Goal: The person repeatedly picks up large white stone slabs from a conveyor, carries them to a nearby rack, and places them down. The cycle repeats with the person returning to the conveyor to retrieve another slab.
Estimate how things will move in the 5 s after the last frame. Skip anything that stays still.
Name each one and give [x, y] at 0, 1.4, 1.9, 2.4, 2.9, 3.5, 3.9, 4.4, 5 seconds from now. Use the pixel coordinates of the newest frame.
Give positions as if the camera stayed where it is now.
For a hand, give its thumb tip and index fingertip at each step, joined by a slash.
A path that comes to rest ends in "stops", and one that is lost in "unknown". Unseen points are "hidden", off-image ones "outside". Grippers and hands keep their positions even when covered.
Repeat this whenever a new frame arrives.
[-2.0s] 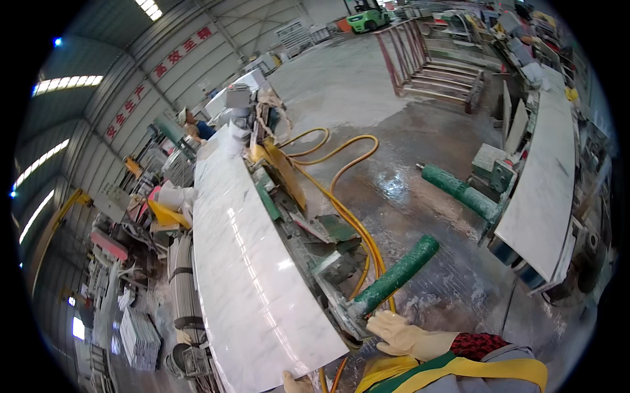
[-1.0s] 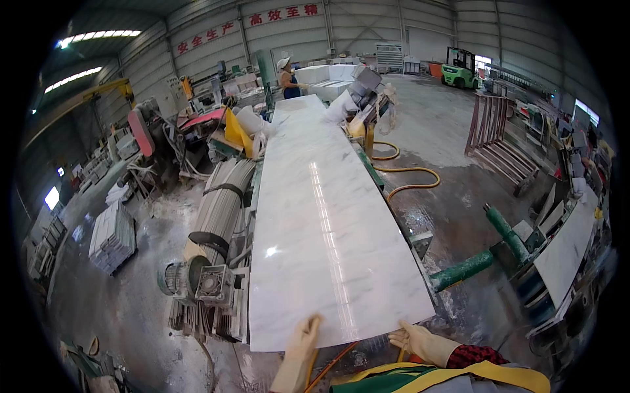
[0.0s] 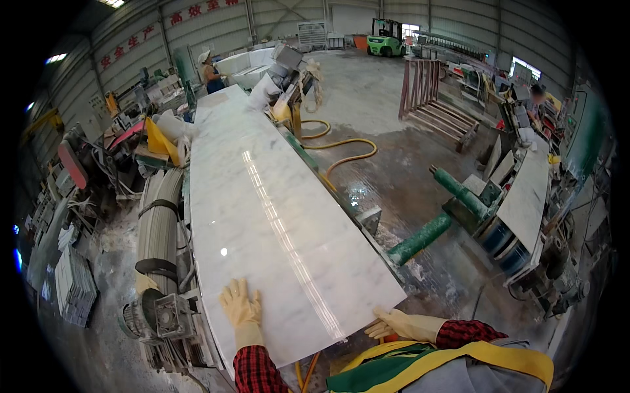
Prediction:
white marble slab: [300, 295] [310, 298] [318, 301] [319, 304] [321, 302] [320, 308] [323, 310] [321, 307] [309, 321]
left hand: [258, 293]/[242, 281] [253, 298]/[237, 286] [251, 300]/[237, 286] [253, 302]/[238, 288] [253, 303]/[238, 288] [253, 306]/[236, 291] [253, 307]/[237, 293] [257, 309]/[239, 295] [250, 294]/[236, 296]
right hand: [375, 308]/[369, 325] [364, 320]/[363, 332] [371, 322]/[369, 336] [373, 323]/[372, 337] [376, 323]/[374, 336] [369, 326]/[368, 336] [373, 328]/[373, 341] [373, 328]/[372, 340] [366, 330]/[358, 335]

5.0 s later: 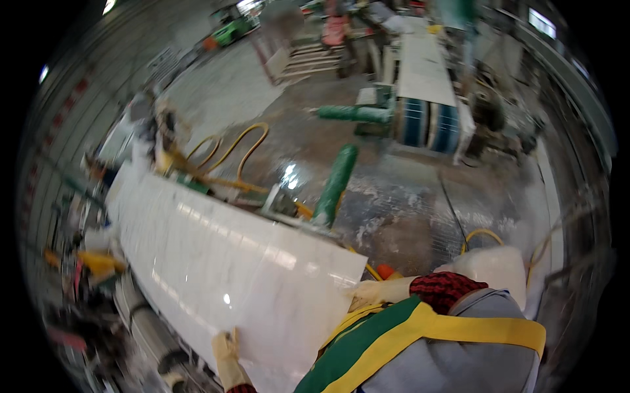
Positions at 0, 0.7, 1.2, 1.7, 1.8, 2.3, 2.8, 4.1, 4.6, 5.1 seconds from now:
white marble slab: [293, 319] [294, 306] [315, 255] [384, 131] [397, 130] [417, 131] [421, 157] [428, 143] stops
left hand: [236, 330]/[229, 338] [237, 325]/[229, 330] [236, 300]/[231, 300] [333, 143]/[323, 165] [345, 140]/[340, 161] [375, 142]/[374, 158] [381, 159]/[380, 175] [395, 140]/[392, 155] [396, 138]/[394, 153] [394, 148]/[396, 163]
right hand: [342, 297]/[343, 303] [342, 299]/[336, 301] [364, 247]/[356, 247] [416, 100]/[414, 105] [428, 100]/[426, 105] [441, 103]/[442, 107] [450, 129]/[452, 135] [458, 180]/[456, 187] [457, 174]/[455, 183] [458, 173]/[453, 180]

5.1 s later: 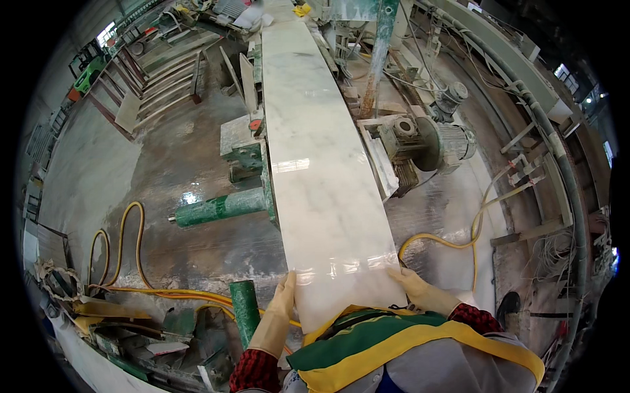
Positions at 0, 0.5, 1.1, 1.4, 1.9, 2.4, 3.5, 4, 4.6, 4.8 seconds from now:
white marble slab: [333, 224] [336, 231] [339, 234] [335, 232] [337, 225] [340, 219] [331, 202] [331, 202] [323, 201] [322, 199]
left hand: [294, 270]/[302, 273] [297, 271]/[307, 272] [299, 288]/[310, 293] [297, 282]/[306, 288] [296, 274]/[300, 274] [235, 323]/[227, 318] outside outside outside outside
right hand: [388, 269]/[382, 270] [389, 264]/[385, 265] [392, 273]/[392, 275] [388, 276]/[388, 268] [363, 288]/[350, 268] [365, 268]/[350, 251] [368, 256]/[351, 238] [368, 258]/[348, 236] [359, 247]/[342, 228] [359, 243]/[343, 225]

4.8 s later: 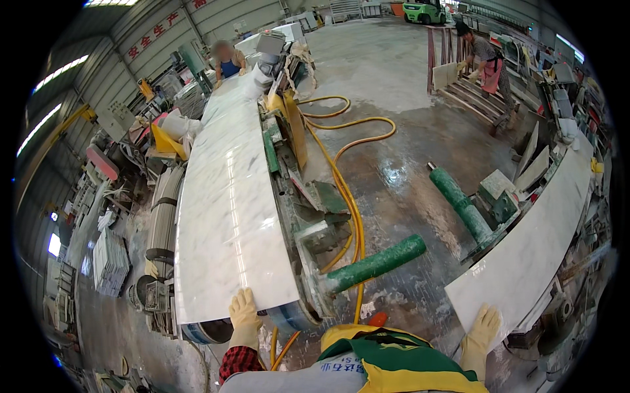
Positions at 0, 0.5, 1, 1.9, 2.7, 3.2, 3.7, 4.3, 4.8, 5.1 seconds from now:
white marble slab: [502, 280] [504, 289] [511, 286] [511, 283] [514, 275] [515, 274] [518, 272] stops
left hand: [256, 316]/[247, 290] [259, 298]/[248, 277] [260, 294]/[255, 277] [253, 303]/[242, 288] [256, 304]/[242, 292] [255, 307]/[243, 294] [252, 309]/[242, 296] [259, 318]/[245, 299] stops
right hand: [473, 328]/[489, 306] [474, 331]/[485, 312] [473, 325]/[485, 304] [477, 324]/[491, 300] [478, 324]/[497, 295] [487, 318]/[500, 292] [486, 316]/[498, 294] [428, 363]/[425, 356] [428, 354]/[431, 344] [422, 352]/[422, 347]

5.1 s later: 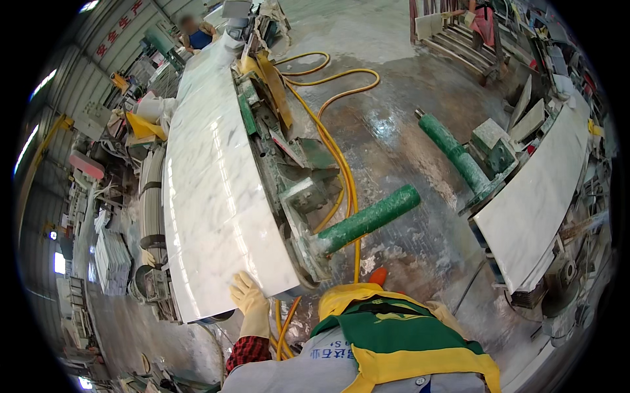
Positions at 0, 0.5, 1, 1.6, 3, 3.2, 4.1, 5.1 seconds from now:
white marble slab: [233, 268] [233, 268] [237, 261] [237, 254] [247, 275] [243, 278] [251, 271] [433, 217]
left hand: [258, 292]/[240, 273] [252, 274]/[235, 260] [245, 242]/[226, 238] [245, 241]/[225, 235] [260, 249]/[240, 235] [258, 255]/[243, 236] [207, 246]/[199, 244] [375, 146]/[350, 137]
right hand: [426, 309]/[425, 304] [423, 323]/[426, 314] [431, 331]/[429, 321] [422, 316]/[420, 311] [342, 310]/[348, 301] [307, 307]/[313, 303] [294, 293]/[289, 295] [455, 287]/[443, 282]

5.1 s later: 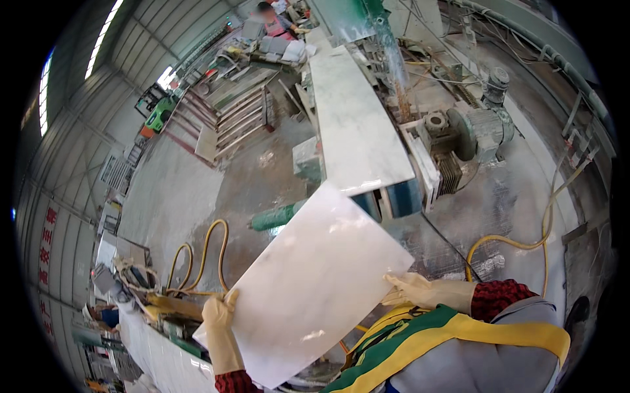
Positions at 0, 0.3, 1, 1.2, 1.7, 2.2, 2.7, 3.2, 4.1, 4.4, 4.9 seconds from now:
white marble slab: [305, 283] [344, 214] [380, 189] [377, 185] [385, 187] [390, 182] [393, 180] [379, 184] [361, 170] [365, 170] [367, 155]
left hand: [238, 293]/[226, 303] [292, 196]/[274, 203] [372, 146]/[365, 149] [372, 148]/[366, 148] [352, 84]/[355, 82] outside outside [342, 59]/[350, 60] [365, 131]/[359, 131] [363, 135]/[360, 131] [317, 125]/[309, 120]
right hand: [386, 277]/[383, 282] [423, 241]/[416, 250] [426, 248]/[421, 260] [422, 238]/[418, 249] [423, 201]/[423, 214] [420, 190]/[421, 204] [419, 193]/[420, 206] [417, 204]/[419, 216] [389, 233]/[387, 242] [388, 236]/[384, 239] [410, 217]/[407, 218]

